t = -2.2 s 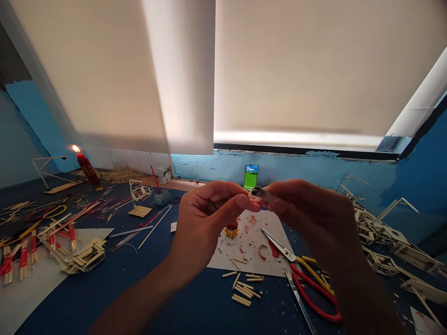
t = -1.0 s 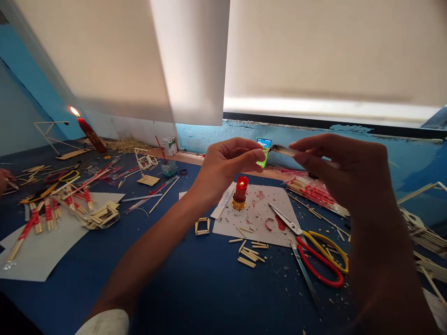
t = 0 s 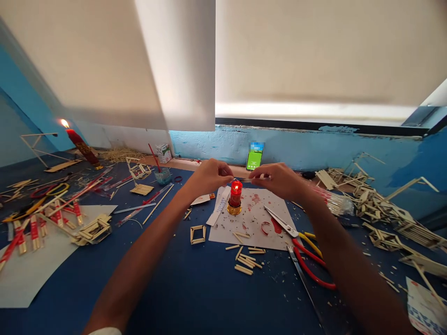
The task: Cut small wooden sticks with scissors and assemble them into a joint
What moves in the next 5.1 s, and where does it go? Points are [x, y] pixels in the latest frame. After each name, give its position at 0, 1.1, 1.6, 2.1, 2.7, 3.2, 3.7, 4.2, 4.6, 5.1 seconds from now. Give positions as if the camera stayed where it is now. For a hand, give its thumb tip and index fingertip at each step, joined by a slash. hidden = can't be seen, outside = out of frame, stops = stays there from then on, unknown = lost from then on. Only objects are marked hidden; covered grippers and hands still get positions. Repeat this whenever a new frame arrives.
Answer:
short glue stick with burnt tip: [253, 179] [258, 205] [258, 215] stops
small wooden stick: [235, 178] [223, 171] [231, 169] [231, 164] [267, 174] [274, 171] stops
small wooden stick: hidden hidden hidden [238, 252] [288, 168] [287, 169] [282, 172] stops
left hand: [234, 179]/[233, 183] [224, 172]/[221, 173] [231, 170]/[228, 170] [237, 170]/[228, 164] [268, 176]/[260, 171] [276, 178]/[265, 175] [273, 178]/[271, 173] stops
right hand: [252, 180]/[249, 181] [259, 205]/[260, 201] [243, 242]/[243, 237] [242, 251]/[243, 255] [288, 173]/[281, 173] [286, 179]/[286, 173] [281, 180]/[280, 174] [279, 179]/[278, 175] [282, 175]/[282, 173] [278, 177]/[279, 177]

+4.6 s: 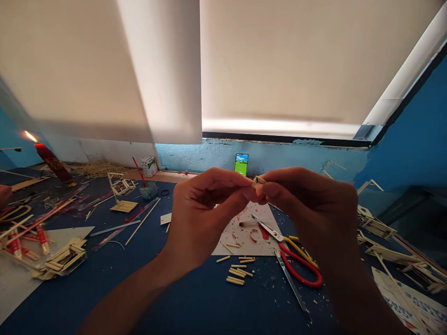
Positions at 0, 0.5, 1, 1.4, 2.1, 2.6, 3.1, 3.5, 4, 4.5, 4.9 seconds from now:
small wooden stick: [253, 184] [252, 186] [250, 195] [251, 197] [250, 195] [234, 194] [241, 187] [251, 195] [256, 201] [258, 190] [257, 197]
small wooden stick: [261, 181] [259, 181] [256, 182] [256, 183] [255, 181] [238, 188] [245, 180] [258, 185] [263, 193] [264, 185] [263, 188]
left hand: [255, 190]/[251, 187] [254, 189]/[250, 187] [250, 182]/[248, 174] [250, 182]/[252, 179] [243, 184]/[241, 179] [215, 204]/[213, 201] [199, 188]/[198, 190] [214, 183]/[213, 177] [216, 163]/[222, 153] [261, 195]/[260, 183] [261, 197]/[266, 183]
right hand: [260, 186]/[259, 184] [258, 188]/[257, 188] [256, 185]/[259, 182] [256, 186]/[261, 182] [254, 181]/[256, 177] [235, 187]/[234, 187] [245, 179]/[244, 182] [258, 187]/[259, 185] [263, 192]/[266, 187] [264, 189]/[271, 183] [264, 193]/[268, 186]

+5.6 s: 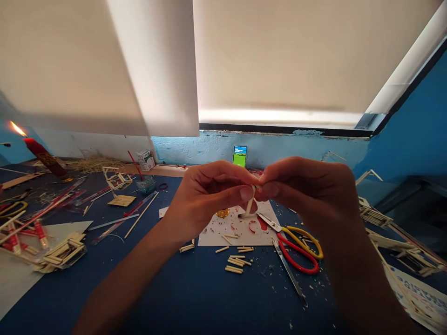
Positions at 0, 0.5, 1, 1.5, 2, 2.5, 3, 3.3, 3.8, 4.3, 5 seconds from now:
small wooden stick: [250, 200] [250, 202] [250, 200] [246, 194] [250, 200] [249, 202] [237, 186] [240, 184] [239, 197] [238, 213] [241, 231]
small wooden stick: [257, 185] [257, 185] [257, 184] [269, 177] [273, 180] [260, 181] [258, 168] [262, 174] [252, 183] [252, 190] [249, 205]
left hand: [258, 191]/[261, 184] [255, 190]/[260, 183] [253, 186]/[258, 180] [249, 177]/[250, 171] [257, 186]/[252, 179] [252, 190]/[250, 181] [246, 175]/[238, 169] [249, 172]/[238, 168] [236, 176]/[237, 171] [240, 200]/[245, 182] [244, 206]/[253, 205]
right hand: [257, 192]/[258, 182] [258, 194]/[261, 183] [258, 190]/[260, 183] [253, 194]/[261, 170] [257, 188]/[269, 178] [255, 189]/[263, 182] [242, 191]/[238, 188] [230, 196]/[230, 178] [242, 196]/[250, 188] [252, 198]/[260, 200] [253, 212]/[260, 219]

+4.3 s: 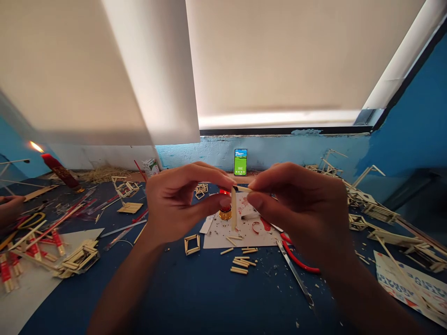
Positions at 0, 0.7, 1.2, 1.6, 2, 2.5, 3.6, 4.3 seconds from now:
small wooden stick: [233, 210] [236, 226] [240, 230] [245, 228] [245, 225] [243, 221] [242, 226] [240, 228]
small wooden stick: [245, 190] [243, 204] [244, 206] [247, 203] [247, 204] [245, 205] [244, 209] [243, 208]
left hand: [236, 200]/[236, 183] [239, 205]/[244, 203] [236, 210]/[248, 209] [233, 208]/[239, 194] [238, 211]/[240, 207] [244, 208]/[243, 204] [241, 211]/[246, 212] [239, 209]/[245, 211]
right hand: [246, 197]/[252, 198] [247, 209]/[252, 215] [247, 211]/[250, 216] [253, 206]/[258, 213] [253, 207]/[257, 214] [252, 212]/[249, 215] [246, 208]/[248, 220] [246, 212]/[246, 218]

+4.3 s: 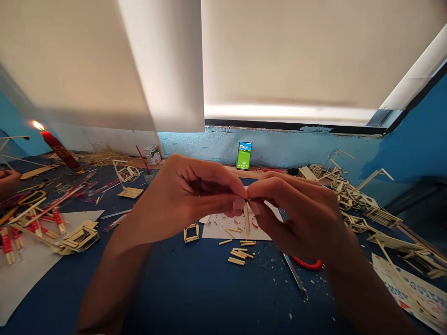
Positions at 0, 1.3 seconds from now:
small wooden stick: [247, 220] [249, 186]
small wooden stick: [251, 200] [261, 185]
left hand: [246, 201]/[255, 203] [248, 191]/[253, 185]
right hand: [253, 204]/[253, 210] [260, 195]/[258, 185]

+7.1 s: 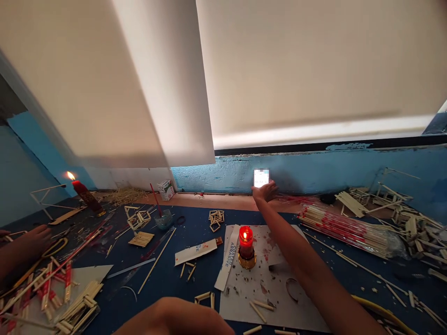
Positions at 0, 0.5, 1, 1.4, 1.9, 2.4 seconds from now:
small wooden stick: hidden hidden hidden outside [299, 291] outside
small wooden stick: hidden hidden hidden outside [309, 275] outside

